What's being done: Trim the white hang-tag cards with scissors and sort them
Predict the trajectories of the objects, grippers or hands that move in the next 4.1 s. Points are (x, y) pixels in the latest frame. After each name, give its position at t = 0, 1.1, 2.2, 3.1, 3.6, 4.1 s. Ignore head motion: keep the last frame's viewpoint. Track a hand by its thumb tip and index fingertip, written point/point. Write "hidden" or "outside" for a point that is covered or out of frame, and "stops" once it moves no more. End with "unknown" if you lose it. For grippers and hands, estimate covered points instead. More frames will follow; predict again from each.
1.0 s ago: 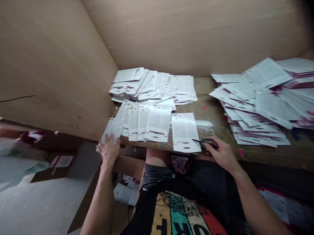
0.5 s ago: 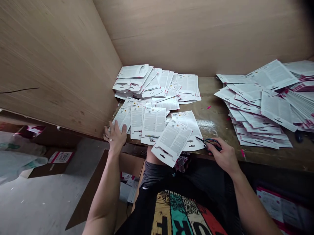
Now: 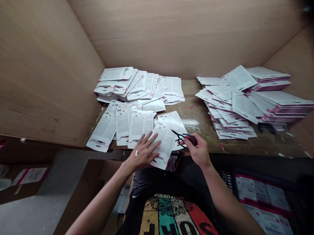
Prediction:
dark-handled scissors: (185, 138) (196, 148) (188, 139) (186, 136) (187, 154) (181, 148)
white hang-tag card: (161, 145) (172, 129) (173, 133) (176, 131) (175, 136) (175, 131)
left hand: (156, 153)/(160, 142) (183, 148)/(178, 156) (171, 139)/(175, 137) (175, 155)/(176, 158) (174, 158)/(170, 148) (169, 150)/(175, 143)
right hand: (184, 139)/(184, 140) (207, 158)/(188, 142) (183, 141)/(181, 139) (181, 135)/(180, 130) (185, 150)/(181, 146) (183, 142)/(182, 141)

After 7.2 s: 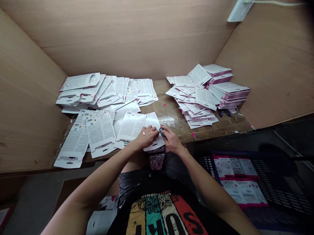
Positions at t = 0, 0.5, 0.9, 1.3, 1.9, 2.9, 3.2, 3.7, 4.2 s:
dark-handled scissors: (162, 131) (160, 133) (166, 142) (167, 138) hidden (171, 141) (170, 142) (168, 143) (166, 133)
white hang-tag card: (131, 127) (131, 127) (131, 127) (131, 127) (126, 136) (153, 134) stops
left hand: (156, 137)/(157, 138) (155, 156)/(154, 153) (156, 155)/(154, 146) (153, 148)/(158, 142) (133, 149)/(136, 133) (153, 143)/(156, 141) (155, 143)/(157, 141) (155, 142)/(157, 140) (157, 141)/(157, 144)
right hand: (163, 136)/(158, 133) (162, 136)/(157, 134) (159, 155)/(163, 146) (163, 141)/(164, 140) unknown

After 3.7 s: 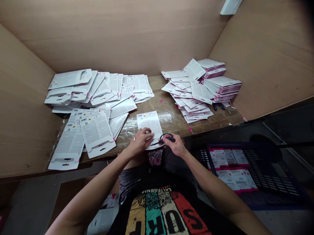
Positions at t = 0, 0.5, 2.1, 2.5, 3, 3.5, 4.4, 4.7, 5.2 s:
dark-handled scissors: (166, 138) (163, 129) (159, 135) (165, 136) (190, 102) (161, 136) (160, 134) (161, 134) (160, 127)
white hang-tag card: (150, 129) (149, 129) (146, 127) (150, 134) (185, 88) stops
white hang-tag card: (97, 134) (97, 134) (97, 134) (97, 134) (113, 135) (142, 131) stops
left hand: (152, 139)/(155, 137) (154, 137)/(155, 140) (149, 144)/(152, 138) (149, 154)/(153, 147) (129, 143)/(128, 134) (145, 137)/(145, 130) (145, 135)/(146, 130) (145, 135)/(146, 130) (146, 135)/(147, 134)
right hand: (165, 137)/(164, 138) (161, 130)/(158, 128) (159, 137)/(157, 135) (162, 137)/(162, 135) (186, 99)/(185, 100) (157, 136)/(156, 138) (157, 133)/(156, 135) (157, 134)/(156, 135) (158, 127)/(156, 126)

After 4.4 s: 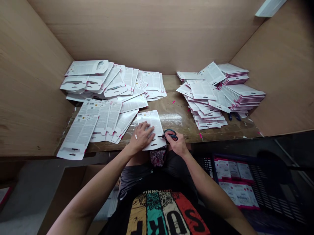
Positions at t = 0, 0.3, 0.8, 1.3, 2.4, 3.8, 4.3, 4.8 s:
dark-handled scissors: (169, 136) (170, 136) (171, 129) (165, 130) (164, 130) (220, 95) (171, 131) (174, 135)
white hang-tag card: (151, 130) (151, 130) (151, 130) (152, 130) (150, 133) (214, 76) hidden hidden
white hang-tag card: (78, 136) (78, 136) (78, 136) (78, 136) (78, 136) hidden (152, 133) (153, 132)
left hand: (153, 134)/(154, 129) (153, 134)/(154, 129) (154, 135)/(155, 133) (153, 140)/(154, 141) (155, 172)/(155, 168) unknown
right hand: (166, 135)/(165, 136) (166, 135)/(165, 136) (169, 129)/(166, 127) (162, 129)/(158, 127) (161, 130)/(158, 130) (215, 93)/(217, 98) (167, 130)/(167, 131) (170, 135)/(169, 136)

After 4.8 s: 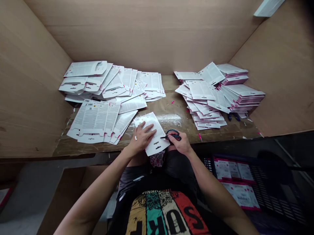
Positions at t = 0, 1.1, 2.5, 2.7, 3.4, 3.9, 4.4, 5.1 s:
dark-handled scissors: (173, 136) (165, 136) (221, 86) (210, 108) (167, 133) (165, 134) (165, 131) (166, 140)
white hang-tag card: (152, 133) (150, 133) (196, 82) hidden hidden hidden hidden hidden
white hang-tag card: (94, 121) (94, 121) (96, 119) (102, 127) (147, 130) (148, 129) (150, 131) (150, 133)
left hand: (152, 135)/(156, 132) (159, 156)/(160, 158) (103, 122)/(94, 116) (100, 126)/(92, 123) (144, 134)/(147, 128) (144, 135)/(147, 128) (156, 136)/(158, 136) (156, 154)/(151, 145)
right hand: (168, 136)/(168, 136) (164, 139)/(159, 136) (210, 90)/(215, 91) (207, 103)/(203, 106) (164, 133)/(164, 133) (162, 136)/(162, 136) (162, 131)/(158, 130) (160, 152)/(161, 144)

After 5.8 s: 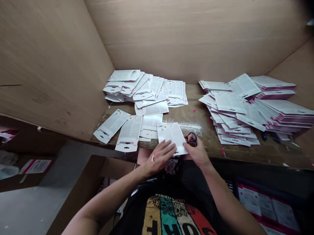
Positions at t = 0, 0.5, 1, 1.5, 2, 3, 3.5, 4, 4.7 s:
dark-handled scissors: (192, 140) (240, 108) (189, 144) (190, 147) (191, 139) (184, 142) (218, 118) (223, 132) (195, 143)
white hang-tag card: (173, 138) (230, 93) (221, 89) (221, 89) (221, 89) (221, 89) (221, 89) hidden hidden
white hang-tag card: (130, 133) (134, 134) (172, 137) (173, 136) (173, 136) (173, 134) (194, 114) hidden hidden
white hang-tag card: (112, 125) (112, 125) (112, 125) (112, 125) (112, 125) (112, 125) (103, 127) (138, 131) (175, 135)
left hand: (169, 159)/(176, 151) (131, 136)/(120, 127) (164, 138)/(163, 134) (171, 141)/(174, 139) (173, 143)/(175, 144) (170, 149)/(173, 144) (141, 131)/(138, 125) unknown
right hand: (181, 143)/(186, 143) (234, 104)/(237, 109) (185, 142)/(184, 143) (186, 146)/(184, 147) (189, 139)/(185, 138) (179, 144)/(181, 143) (211, 120)/(217, 121) (221, 129)/(216, 130) (192, 142)/(190, 143)

